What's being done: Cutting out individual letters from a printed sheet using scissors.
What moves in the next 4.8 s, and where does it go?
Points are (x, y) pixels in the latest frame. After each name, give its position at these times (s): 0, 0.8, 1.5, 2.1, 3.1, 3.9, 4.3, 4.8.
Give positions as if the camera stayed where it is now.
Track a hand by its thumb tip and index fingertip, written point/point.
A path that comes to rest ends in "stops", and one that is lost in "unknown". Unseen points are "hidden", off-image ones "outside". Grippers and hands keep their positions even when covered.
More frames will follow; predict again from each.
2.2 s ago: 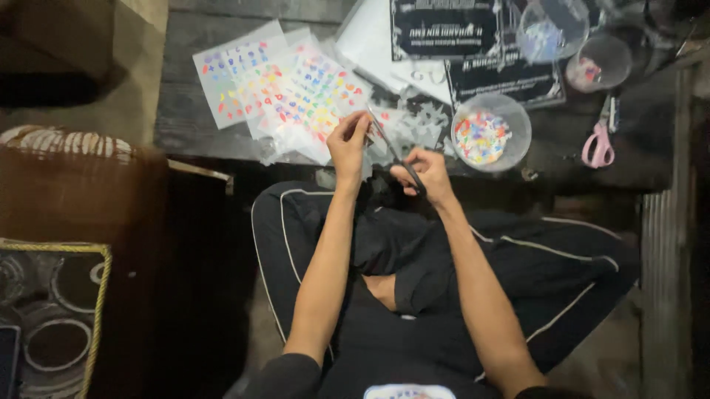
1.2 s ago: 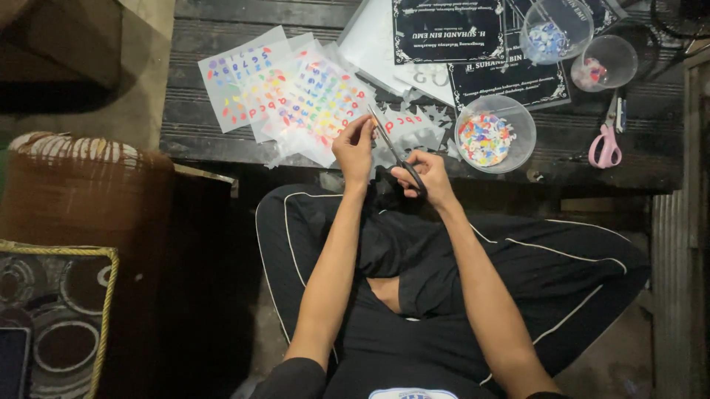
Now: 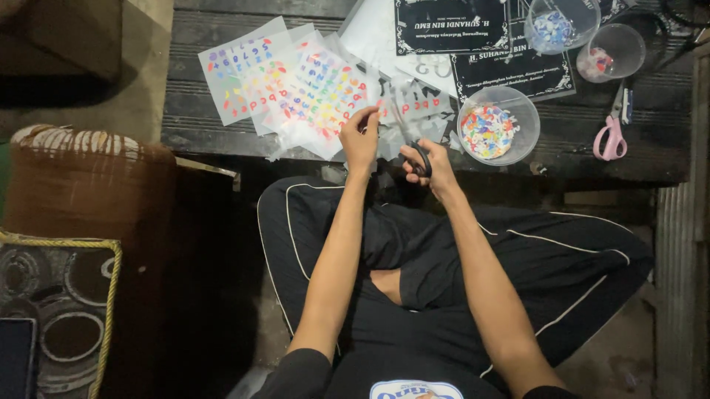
black-handled scissors: (410, 144) (403, 148) (450, 126) (515, 126) (435, 125) (427, 135) (423, 137) (434, 129)
partly cut translucent sheet with red letters: (417, 109) (414, 109) (412, 107) (412, 107) (417, 116) (406, 145) stops
small red cut-out letter: (379, 106) (378, 108) (470, 120) hidden hidden hidden hidden hidden
left hand: (376, 115)/(376, 108) (380, 117)/(375, 108) (409, 130)/(406, 121) (392, 125)/(384, 112) (416, 129)/(411, 131) (406, 150)/(402, 145) (396, 144)/(392, 144) (396, 140)/(382, 133)
right hand: (399, 147)/(410, 154) (396, 157)/(410, 159) (427, 133)/(448, 127) (487, 123)/(509, 128) (414, 135)/(440, 124) (418, 143)/(434, 130) (411, 152)/(429, 139) (420, 144)/(439, 131)

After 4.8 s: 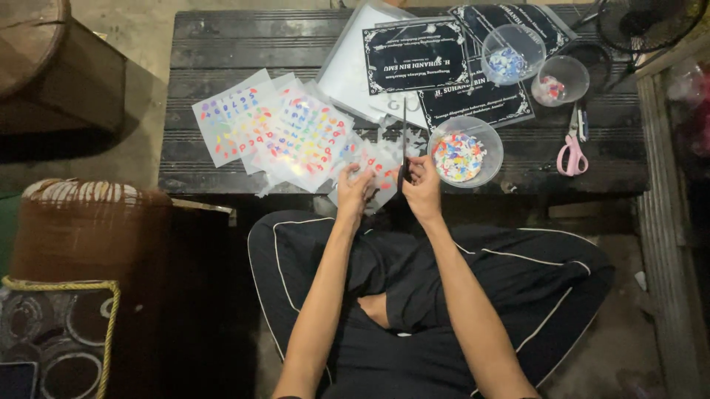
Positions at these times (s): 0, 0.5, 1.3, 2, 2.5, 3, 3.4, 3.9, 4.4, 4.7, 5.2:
black-handled scissors: (404, 158) (408, 155) (383, 183) (378, 192) (377, 187) (375, 184) stops
partly cut translucent sheet with red letters: (379, 173) (381, 172) (348, 159) (335, 155) (344, 152) (351, 153) (351, 152) (350, 151) stops
left hand: (372, 170)/(359, 164) (380, 175)/(363, 153) (341, 153)/(323, 150) (329, 154)/(316, 156) (343, 153)/(323, 151) (350, 155)/(328, 151) (351, 155)/(331, 152) (350, 155)/(330, 152) (348, 155)/(327, 152) (347, 155)/(326, 151) (344, 154)/(321, 151)
right hand: (392, 172)/(409, 160) (395, 167)/(412, 155) (375, 194)/(381, 185) (374, 204)/(379, 199) (369, 196)/(375, 192) (366, 192)/(372, 190) stops

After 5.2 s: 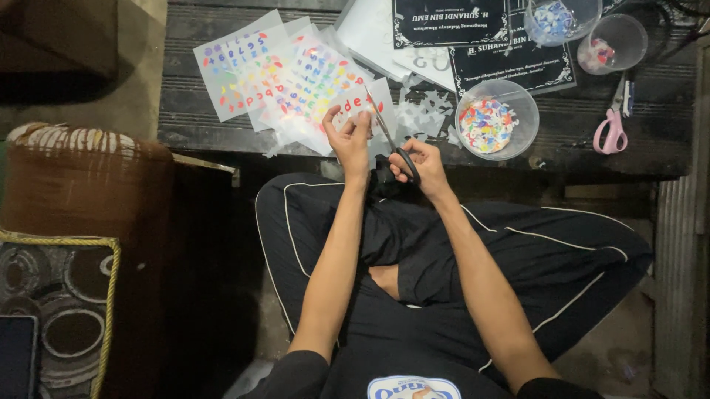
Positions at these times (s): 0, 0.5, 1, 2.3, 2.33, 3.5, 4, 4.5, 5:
left hand: (366, 114)/(339, 109) (363, 114)/(337, 106) (371, 120)/(346, 106) (366, 124)/(354, 117) (366, 124)/(353, 117) (369, 114)/(357, 103) (354, 107)/(332, 83) (361, 109)/(357, 105) (362, 110)/(358, 105)

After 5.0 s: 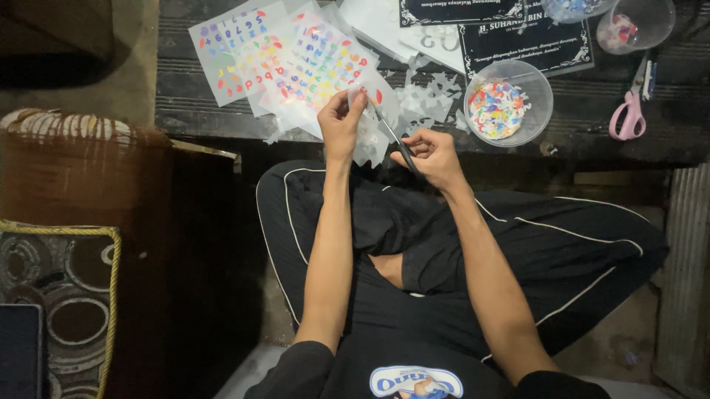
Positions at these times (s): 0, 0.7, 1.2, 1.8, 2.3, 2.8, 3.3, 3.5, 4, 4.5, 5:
black-handled scissors: (401, 144) (399, 141) (400, 141) (400, 138) (398, 139) (410, 129) (437, 114) stops
partly cut translucent sheet with red letters: (371, 109) (381, 107) (386, 110) (390, 105) (387, 107) (360, 102) (398, 112) (405, 112) (406, 114) (406, 112) (410, 119)
left hand: (367, 94)/(362, 89) (370, 98)/(367, 97) (376, 101)/(373, 99) (382, 105)/(378, 103) (375, 101)/(374, 105) (342, 94)/(342, 96) (402, 106)/(394, 104) (417, 114)/(411, 111) (411, 116)/(400, 98) (411, 116)/(399, 101) (415, 120)/(405, 104)
right hand: (396, 154)/(404, 144) (391, 152)/(400, 138) (391, 154)/(402, 140) (390, 149)/(402, 137) (389, 151)/(401, 137) (393, 138)/(411, 119) (412, 122)/(435, 103) (414, 120)/(443, 103) stops

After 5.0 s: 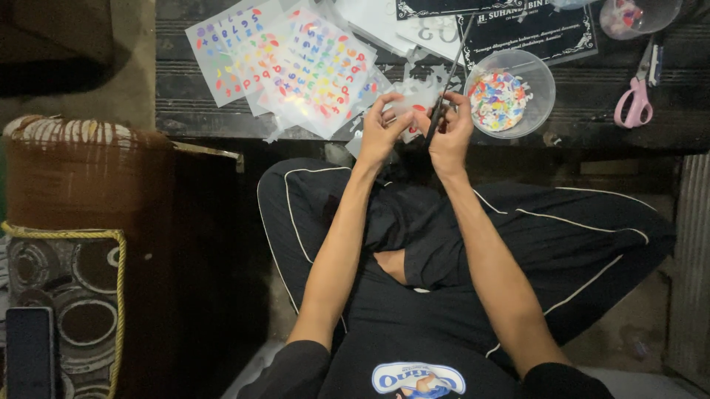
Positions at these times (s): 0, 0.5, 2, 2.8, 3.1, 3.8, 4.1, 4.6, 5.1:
black-handled scissors: (439, 105) (448, 100) (446, 105) (434, 124) (404, 146) (402, 133) stops
partly cut translucent sheet with red letters: (408, 113) (415, 125) (414, 122) (401, 114) (386, 106) (401, 106) (402, 103) (409, 93) (407, 92)
left hand: (413, 114)/(403, 98) (407, 112)/(397, 106) (410, 115)/(408, 122) (377, 93)/(379, 93) (361, 89)/(365, 95) (379, 101)/(374, 94) (379, 101)/(379, 99) (387, 105)/(385, 101) (377, 102)/(378, 103)
right hand: (414, 112)/(442, 94) (420, 109)/(446, 91) (417, 116)/(441, 99) (411, 134)/(431, 107) (393, 169)/(405, 146) (396, 157)/(409, 136) (394, 154)/(407, 135) (392, 149)/(406, 131) (398, 151)/(403, 129)

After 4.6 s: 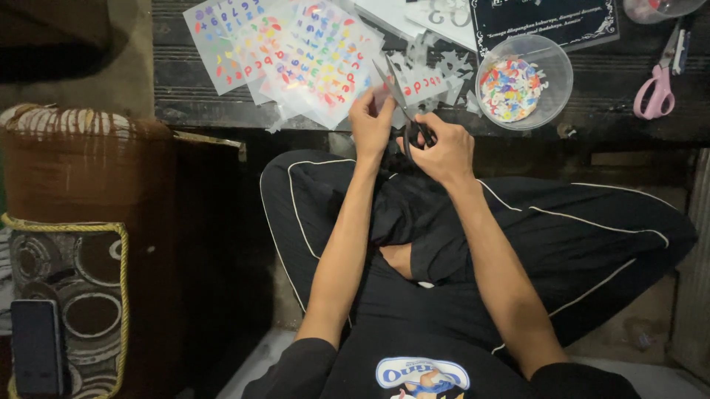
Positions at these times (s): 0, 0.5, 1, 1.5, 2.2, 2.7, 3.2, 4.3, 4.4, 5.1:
black-handled scissors: (409, 122) (407, 123) (407, 125) (408, 124) (410, 123) (418, 133) (415, 137) (448, 99) (447, 102) (462, 97)
partly cut translucent sheet with red letters: (419, 82) (417, 80) (417, 76) (421, 77) (417, 81) (402, 89) (404, 88) (414, 86) (415, 88) (422, 88)
left hand: (395, 94)/(394, 90) (385, 91)/(386, 92) (388, 92)/(390, 92) (390, 88)/(390, 85) (388, 91)/(368, 73) (374, 83)/(379, 73) (386, 82)/(384, 79) (425, 105)/(424, 103) (426, 108)/(425, 105) (431, 107)/(431, 104)
right hand: (401, 141)/(416, 122) (407, 144)/(412, 120) (401, 142)/(412, 127) (405, 139)/(417, 127) (409, 140)/(418, 124) (406, 143)/(416, 141) (403, 146)/(412, 137) (426, 109)/(449, 85) (429, 110)/(448, 89) (434, 101)/(454, 91)

